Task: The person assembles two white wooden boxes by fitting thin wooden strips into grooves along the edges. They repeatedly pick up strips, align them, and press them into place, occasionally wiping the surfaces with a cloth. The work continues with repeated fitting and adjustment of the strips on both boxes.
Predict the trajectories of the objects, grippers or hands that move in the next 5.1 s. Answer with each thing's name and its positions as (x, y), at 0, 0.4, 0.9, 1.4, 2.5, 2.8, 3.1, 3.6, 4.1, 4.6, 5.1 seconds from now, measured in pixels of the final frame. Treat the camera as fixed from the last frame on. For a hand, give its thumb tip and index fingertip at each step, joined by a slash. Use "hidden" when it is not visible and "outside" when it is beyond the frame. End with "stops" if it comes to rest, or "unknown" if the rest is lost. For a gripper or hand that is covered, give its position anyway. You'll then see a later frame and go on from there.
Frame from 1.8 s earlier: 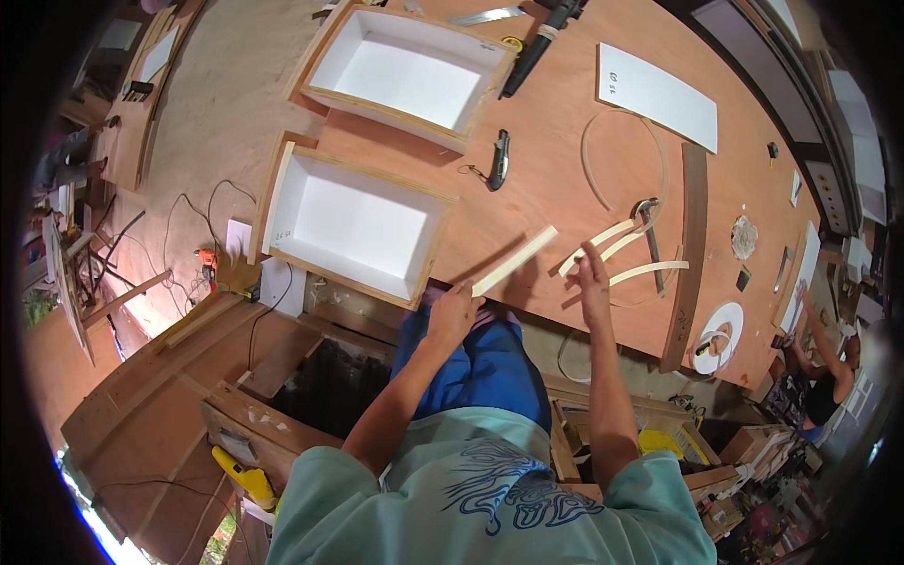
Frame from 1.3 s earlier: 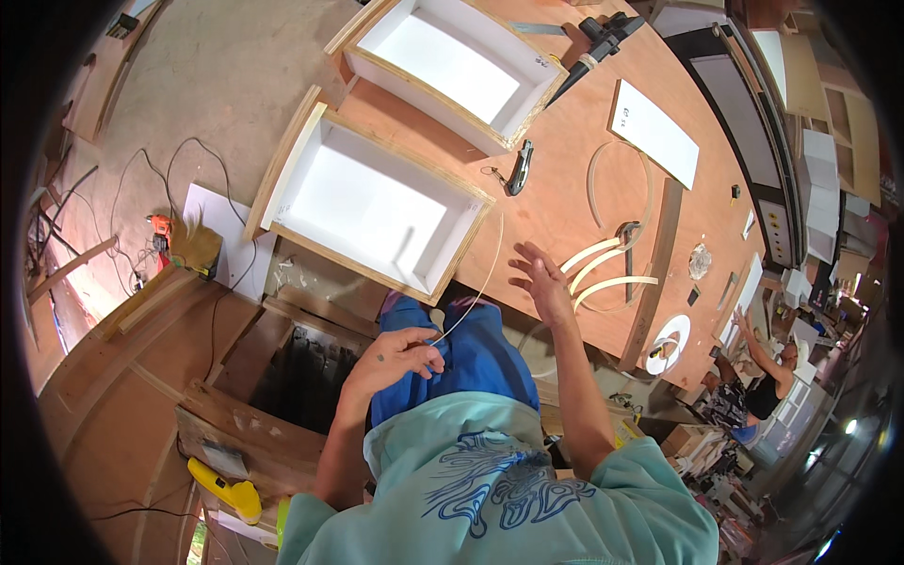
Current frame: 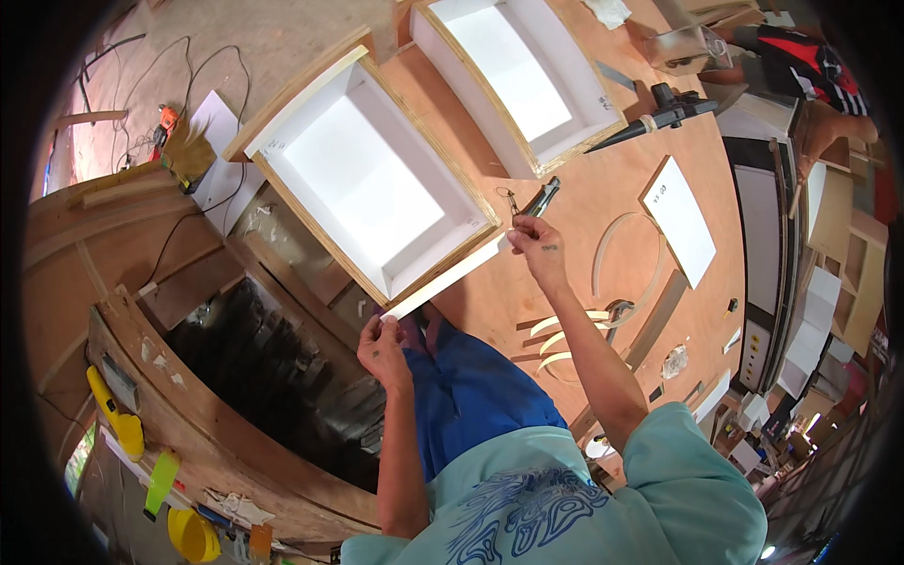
left hand: (389, 316)/(383, 314) (389, 314)/(385, 314) (395, 313)/(390, 311) (394, 310)/(391, 310) (386, 313)/(385, 313) (385, 312)/(385, 313) (386, 313)/(385, 313) (388, 313)/(385, 312) (387, 312)/(385, 310) (422, 306)/(406, 289) (425, 290)/(421, 271)
right hand: (511, 232)/(513, 220) (509, 226)/(512, 211) (521, 219)/(518, 210) (523, 220)/(520, 215) (510, 219)/(510, 213) (509, 219)/(508, 215) (508, 219)/(508, 214) (508, 218)/(508, 211) (512, 217)/(509, 211) (499, 239)/(491, 214) (465, 262)/(451, 249)

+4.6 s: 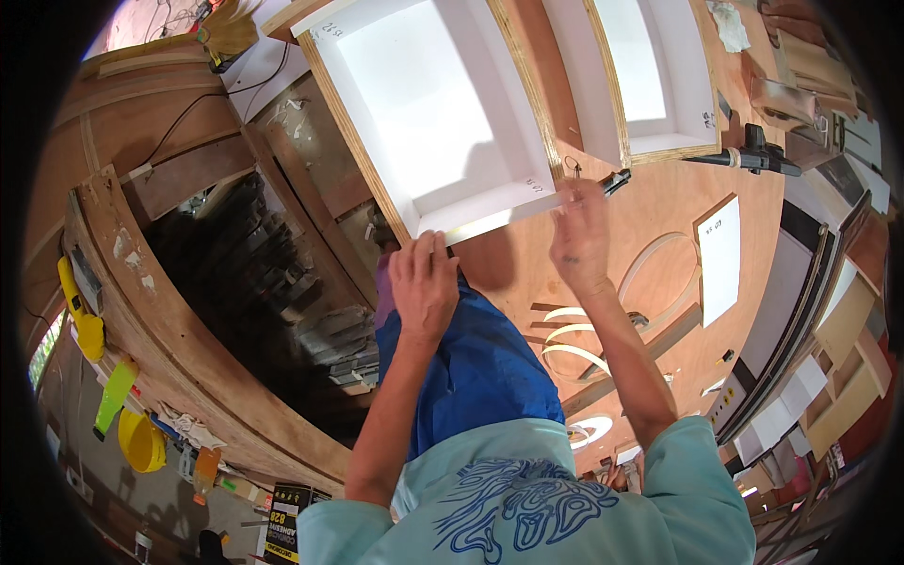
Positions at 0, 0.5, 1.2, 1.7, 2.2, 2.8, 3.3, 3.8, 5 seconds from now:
left hand: (447, 257)/(436, 234) (455, 240)/(458, 218) (470, 241)/(456, 206) (527, 227)/(519, 193) (565, 251)/(563, 236) (440, 271)/(427, 252) (408, 246)/(409, 239) (387, 265)/(398, 260) (127, 189)/(360, 154)
right hand: (558, 214)/(561, 185) (510, 224)/(500, 205) (569, 224)/(563, 191) (556, 210)/(547, 184) (596, 213)/(590, 195) (513, 254)/(503, 235) (432, 274)/(420, 243) (568, 217)/(594, 191) (633, 111)/(594, 75)

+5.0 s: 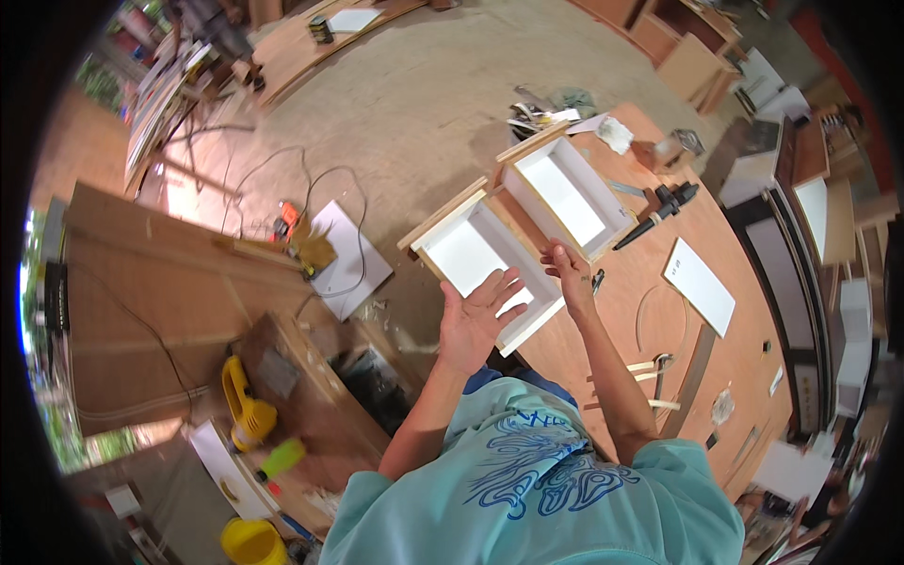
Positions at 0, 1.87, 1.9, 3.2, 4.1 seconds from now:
long curved edge-banding strip: (638, 431) (638, 431) (638, 431) (641, 456) (690, 422)
left hand: (441, 282)/(507, 270) (538, 348)/(518, 342) (525, 347)/(508, 340) (442, 372)/(422, 361) (670, 352)/(670, 327)
right hand: (558, 244)/(546, 239) (574, 398)/(556, 395) (569, 395)/(556, 394) (631, 444)/(629, 440) (645, 433)/(642, 413)

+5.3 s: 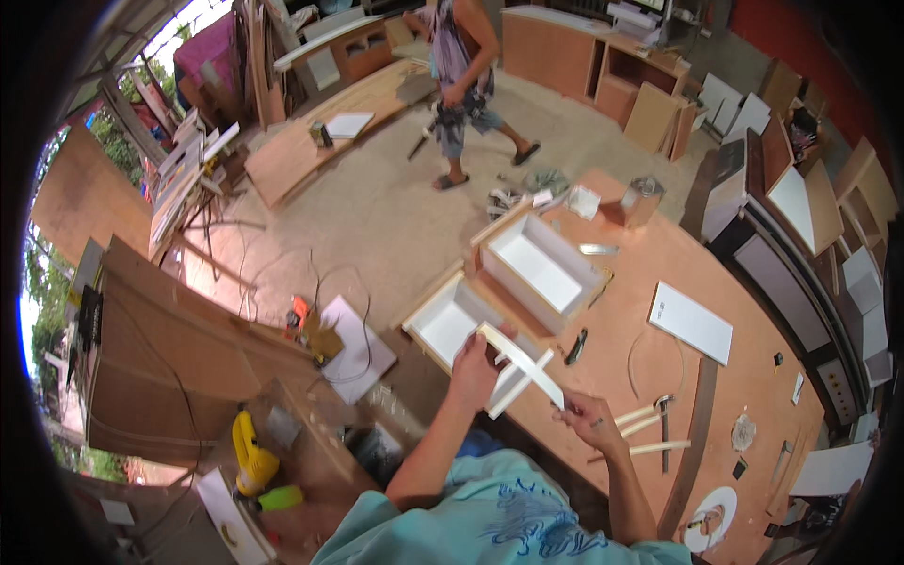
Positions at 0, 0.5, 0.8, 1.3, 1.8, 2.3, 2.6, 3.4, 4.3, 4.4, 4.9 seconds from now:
long curved edge-banding strip: (525, 363) (528, 387) (515, 369) (548, 342) (536, 391) (552, 374) (578, 357) (425, 357) (421, 344) stops
left hand: (480, 333)/(491, 324) (483, 355)/(475, 323) (476, 340)/(447, 316) (539, 376)/(516, 343) (520, 366)/(529, 352) (597, 441)/(607, 408) (517, 418)/(512, 393) (416, 346)/(418, 345) stops
right hand: (556, 417)/(555, 389) (543, 409)/(548, 381) (542, 399)/(546, 377) (608, 322)/(592, 313) (574, 401)/(547, 423) (587, 368)/(564, 375) (580, 351)/(573, 338) (465, 393)/(465, 376) (457, 387)/(457, 370) stops

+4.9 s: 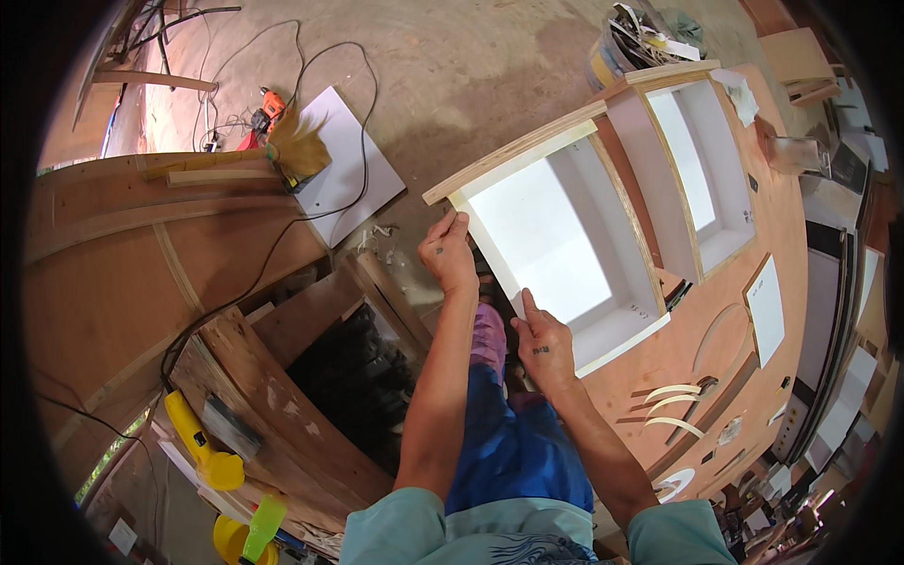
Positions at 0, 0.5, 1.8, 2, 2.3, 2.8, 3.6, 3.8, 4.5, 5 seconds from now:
long curved edge-banding strip: (511, 290) (500, 291) (497, 293) (493, 297) (494, 300) (498, 303) stops
left hand: (462, 213)/(454, 209) (445, 214)/(441, 218) (437, 205)/(459, 197) (436, 203)/(456, 195) (443, 203)/(457, 194) (438, 203)/(447, 194) (443, 196)/(450, 188) (425, 195)/(444, 184) stops
right hand: (520, 322)/(526, 291) (506, 324)/(516, 291) (502, 331)/(507, 298) (497, 336)/(506, 298) (497, 327)/(510, 294) (515, 345)/(525, 327) (547, 386)/(556, 386) stops

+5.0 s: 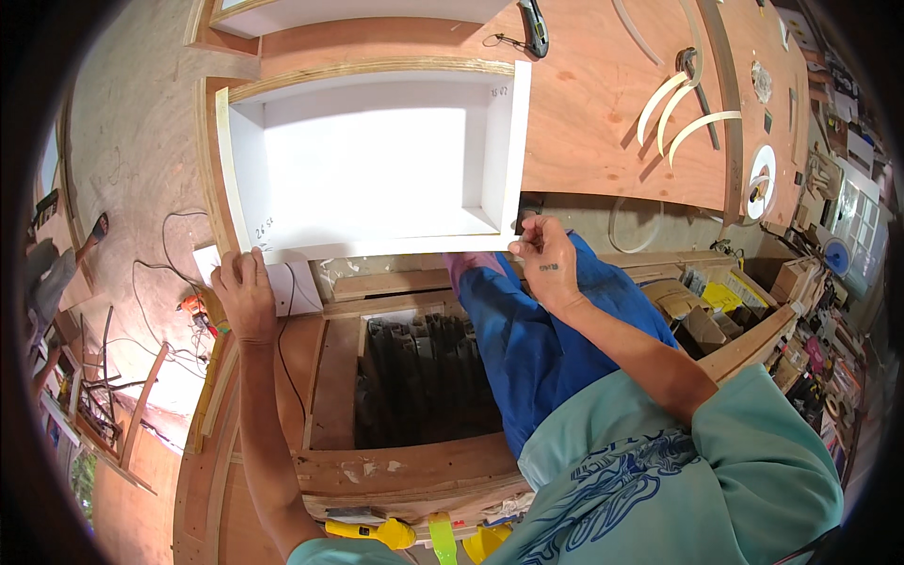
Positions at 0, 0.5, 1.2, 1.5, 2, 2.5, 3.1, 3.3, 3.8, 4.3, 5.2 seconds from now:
long curved edge-banding strip: (383, 247) (383, 244) (382, 248) (388, 241) (377, 233) (373, 236) (379, 230) (376, 226) (377, 211) (383, 200) (401, 203)
left hand: (256, 273)/(251, 249) (256, 271)/(251, 249) (264, 268)/(257, 251) (268, 267)/(261, 246) (278, 274)/(264, 247) (262, 255)/(244, 243) (265, 250)/(254, 242) (266, 250)/(255, 248) (271, 222)/(231, 231) (258, 219)/(226, 227) (291, 206)/(305, 215)
right hand: (515, 243)/(526, 229) (514, 241)/(523, 225) (518, 238)/(527, 224) (521, 234)/(527, 222) (529, 228)/(520, 207) (305, 262)/(277, 244) (312, 259)/(281, 239) (310, 264)/(277, 243) (380, 215)/(385, 222) (570, 253)/(553, 247) (411, 203)/(406, 181)

